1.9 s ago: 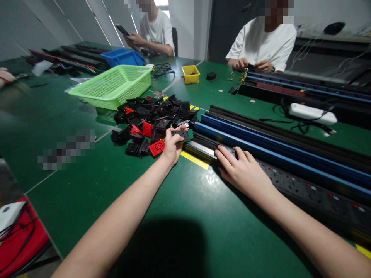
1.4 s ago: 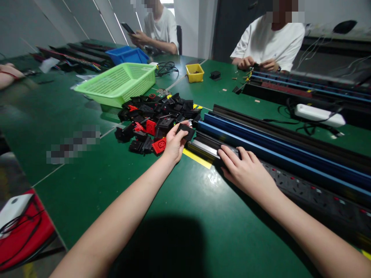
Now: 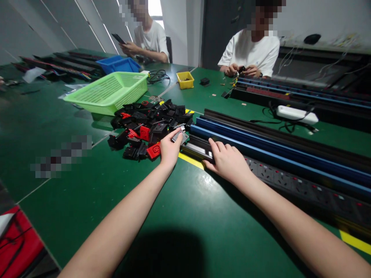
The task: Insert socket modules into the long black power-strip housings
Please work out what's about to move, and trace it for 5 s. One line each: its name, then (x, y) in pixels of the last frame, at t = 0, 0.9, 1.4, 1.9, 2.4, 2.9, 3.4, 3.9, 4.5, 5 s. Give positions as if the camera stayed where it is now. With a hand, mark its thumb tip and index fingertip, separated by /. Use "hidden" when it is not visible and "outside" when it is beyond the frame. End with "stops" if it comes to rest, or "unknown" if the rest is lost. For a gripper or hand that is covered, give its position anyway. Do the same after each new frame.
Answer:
black socket module: (179, 137) (181, 140) (181, 137) (182, 138) (183, 140) (189, 142) (201, 147) (211, 151) (208, 151) hidden
left hand: (183, 133)/(182, 128) (185, 135)/(185, 132) (182, 134)/(180, 130) (182, 133)/(179, 131) (184, 134)/(181, 132) (189, 136)/(183, 137) (201, 143)/(197, 144) (204, 147)/(204, 150) (191, 139)/(194, 142) (190, 138)/(193, 142)
right hand: (205, 160)/(210, 139) (205, 159)/(210, 139) (205, 160)/(210, 139) (205, 160)/(211, 139) (205, 160)/(211, 139) (205, 160)/(210, 139) (205, 160)/(210, 139) (208, 160)/(206, 136) (206, 160)/(204, 144) (206, 162)/(202, 146)

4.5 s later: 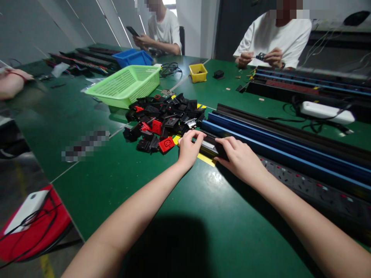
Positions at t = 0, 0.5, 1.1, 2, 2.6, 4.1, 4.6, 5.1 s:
black socket module: (191, 124) (191, 124) (192, 124) (193, 126) (193, 127) (193, 133) stops
left hand: (202, 135)/(205, 138) (202, 134)/(205, 138) (186, 129)/(189, 125) (192, 132)/(194, 130) (195, 132)/(197, 127) (194, 132)/(195, 124) (195, 133)/(193, 131) (191, 131)/(188, 129)

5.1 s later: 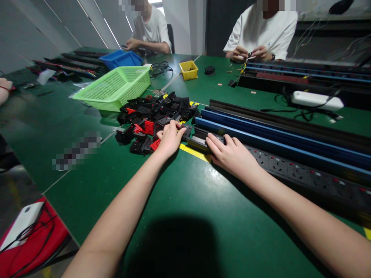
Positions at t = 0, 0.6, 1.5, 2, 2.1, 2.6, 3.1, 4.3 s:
black socket module: (185, 132) (187, 130) (185, 132) (188, 131) (188, 131) (191, 132) (193, 135) (205, 139)
left hand: (184, 129)/(181, 128) (183, 123)/(186, 118) (178, 121)/(185, 125) (181, 121)/(189, 124) (182, 121)/(189, 123) (189, 128)/(192, 125) (192, 130)/(193, 124) (205, 143)/(199, 135)
right hand: (214, 154)/(207, 140) (213, 153)/(207, 139) (214, 153)/(207, 140) (214, 153)/(207, 139) (214, 154)/(207, 140) (214, 154)/(207, 139) (212, 154)/(216, 133) (213, 153)/(216, 132)

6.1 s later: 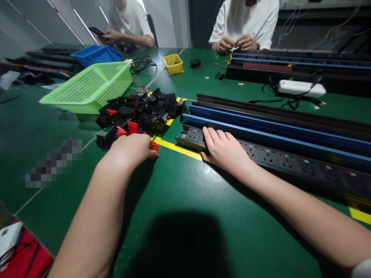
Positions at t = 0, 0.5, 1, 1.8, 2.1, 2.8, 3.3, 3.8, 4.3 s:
red socket module: (153, 149) (164, 139) (171, 124) (180, 131) (176, 130) (174, 130) (176, 129) (179, 129) (183, 131)
left hand: (159, 153)/(147, 150) (170, 137)/(166, 138) (171, 121)/(169, 120) (174, 122)/(180, 125) (168, 120)/(179, 123) (166, 120)/(174, 120) (170, 120)/(176, 120) (175, 122)/(180, 121) (182, 126)/(186, 124)

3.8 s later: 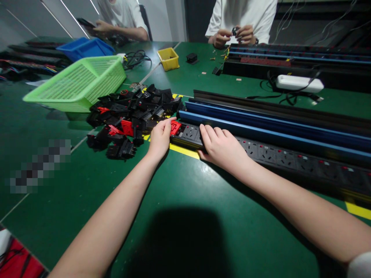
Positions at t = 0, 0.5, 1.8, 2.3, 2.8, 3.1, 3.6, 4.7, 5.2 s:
red socket module: (174, 127) (179, 129) (180, 130) (180, 131) (180, 129) (180, 129) (182, 132) (182, 126) (183, 124)
long black power-strip housing: (271, 158) (271, 158) (271, 158) (271, 158) (271, 158) (271, 158) (271, 158) outside outside
left hand: (170, 120)/(176, 119) (177, 124)/(181, 121) (178, 126)/(181, 120) (181, 126)/(181, 120) (184, 128)/(184, 122) (183, 129)/(180, 120) (213, 153)/(215, 129) (219, 155)/(220, 115) (219, 151)/(221, 112)
right hand: (201, 148)/(202, 125) (201, 148)/(202, 125) (201, 148)/(202, 122) (201, 148)/(202, 122) (201, 148)/(202, 123) (203, 149)/(203, 126) (292, 175)/(310, 150) (302, 173)/(314, 147) (302, 170)/(311, 144)

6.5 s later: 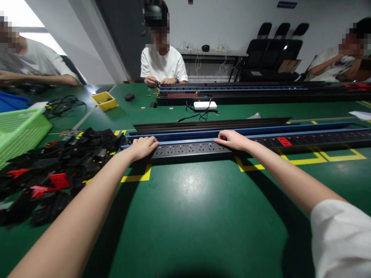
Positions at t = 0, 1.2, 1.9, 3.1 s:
long blue power-strip housing: (238, 135) (221, 133) (234, 175) (231, 171)
left hand: (158, 142)/(156, 145) (121, 157)/(113, 155) (151, 191)/(143, 189) (132, 152)/(133, 149)
right hand: (215, 140)/(220, 142) (230, 143)/(235, 120) (236, 185)/(238, 164) (226, 156)/(223, 139)

